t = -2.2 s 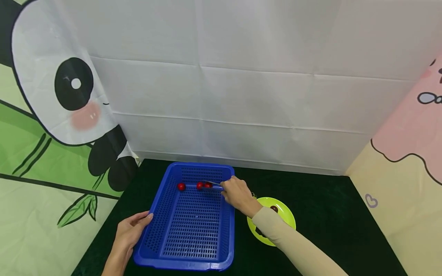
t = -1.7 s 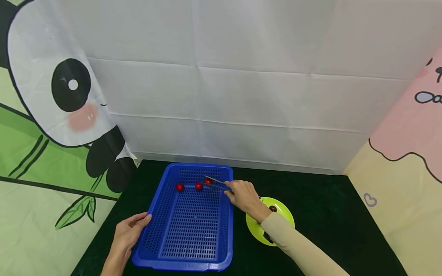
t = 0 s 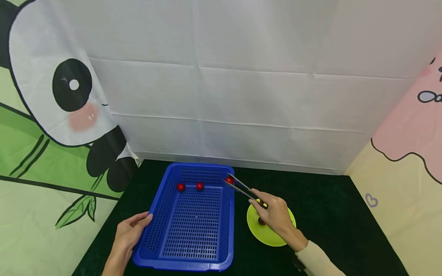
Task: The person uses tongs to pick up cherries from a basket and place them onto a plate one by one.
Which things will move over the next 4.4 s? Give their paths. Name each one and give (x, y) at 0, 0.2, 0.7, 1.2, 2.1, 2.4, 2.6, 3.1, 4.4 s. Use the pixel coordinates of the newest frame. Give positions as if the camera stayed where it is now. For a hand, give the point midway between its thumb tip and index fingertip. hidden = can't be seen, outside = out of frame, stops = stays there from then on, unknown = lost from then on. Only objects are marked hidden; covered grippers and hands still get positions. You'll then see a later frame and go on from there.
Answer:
metal tongs: (254, 198) (259, 199) (273, 206) (282, 215) (288, 238) (289, 241) (290, 242) (290, 243) (287, 230)
red cherry: (229, 180) (234, 181) (248, 186) (259, 196) (266, 220) (268, 225) (269, 227) stops
right hand: (244, 195) (250, 197) (262, 205) (273, 216) (282, 238) (283, 243) (283, 244) (284, 245) (281, 232)

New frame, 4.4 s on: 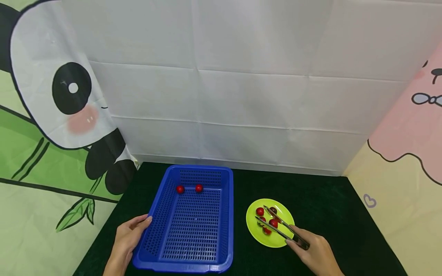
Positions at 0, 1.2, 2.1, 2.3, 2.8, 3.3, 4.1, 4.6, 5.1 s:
metal tongs: (286, 231) (268, 205) (253, 195) (249, 194) (241, 193) (232, 190) (221, 188) (218, 189) (217, 189)
right hand: (280, 233) (262, 205) (244, 195) (241, 194) (233, 191) (224, 190) (212, 188) (208, 189) (207, 190)

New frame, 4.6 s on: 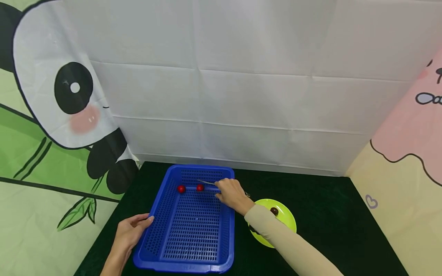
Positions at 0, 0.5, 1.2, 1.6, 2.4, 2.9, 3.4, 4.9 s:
metal tongs: (219, 189) (218, 189) (218, 189) (218, 190) (219, 190) (221, 188) (223, 189) (249, 194)
dark red cherry: (200, 188) (200, 188) (202, 188) (206, 189) (204, 188) (204, 185) (205, 183) (227, 179)
right hand: (209, 189) (208, 190) (209, 191) (207, 192) (210, 193) (210, 188) (213, 188) (239, 192)

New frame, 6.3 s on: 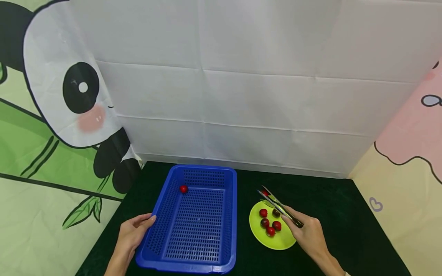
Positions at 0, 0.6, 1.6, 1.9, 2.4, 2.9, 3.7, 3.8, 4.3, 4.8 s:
metal tongs: (286, 212) (297, 220) (301, 230) (300, 231) (302, 231) (304, 229) (297, 216) (295, 214) (282, 201) (267, 193)
dark red cherry: (265, 194) (278, 203) (285, 217) (284, 219) stops
right hand: (277, 211) (290, 221) (298, 233) (297, 234) (299, 235) (300, 232) (291, 217) (289, 215) (273, 202) (260, 193)

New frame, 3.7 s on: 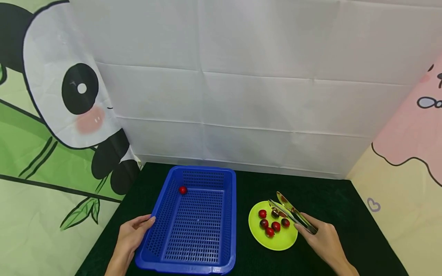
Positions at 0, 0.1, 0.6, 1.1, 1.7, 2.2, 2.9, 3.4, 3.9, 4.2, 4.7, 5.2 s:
metal tongs: (296, 217) (294, 215) (281, 202) (267, 194) (252, 190) (238, 188) (221, 188) (214, 188) (207, 189) stops
right hand: (290, 218) (288, 216) (272, 203) (259, 194) (244, 190) (230, 187) (212, 188) (203, 189) (198, 191) stops

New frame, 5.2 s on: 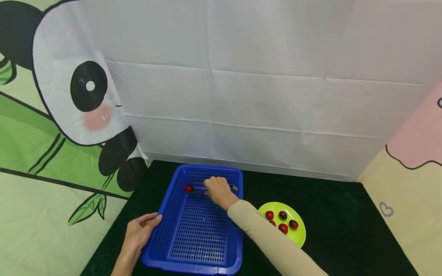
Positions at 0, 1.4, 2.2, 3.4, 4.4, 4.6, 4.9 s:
metal tongs: (209, 188) (210, 189) (223, 190) (242, 195) (269, 204) (276, 208) (284, 214)
red cherry: (189, 189) (190, 188) (200, 186) (214, 185) (238, 186) (244, 188) (252, 192)
right hand: (200, 190) (201, 190) (214, 188) (232, 194) (260, 204) (267, 206) (274, 212)

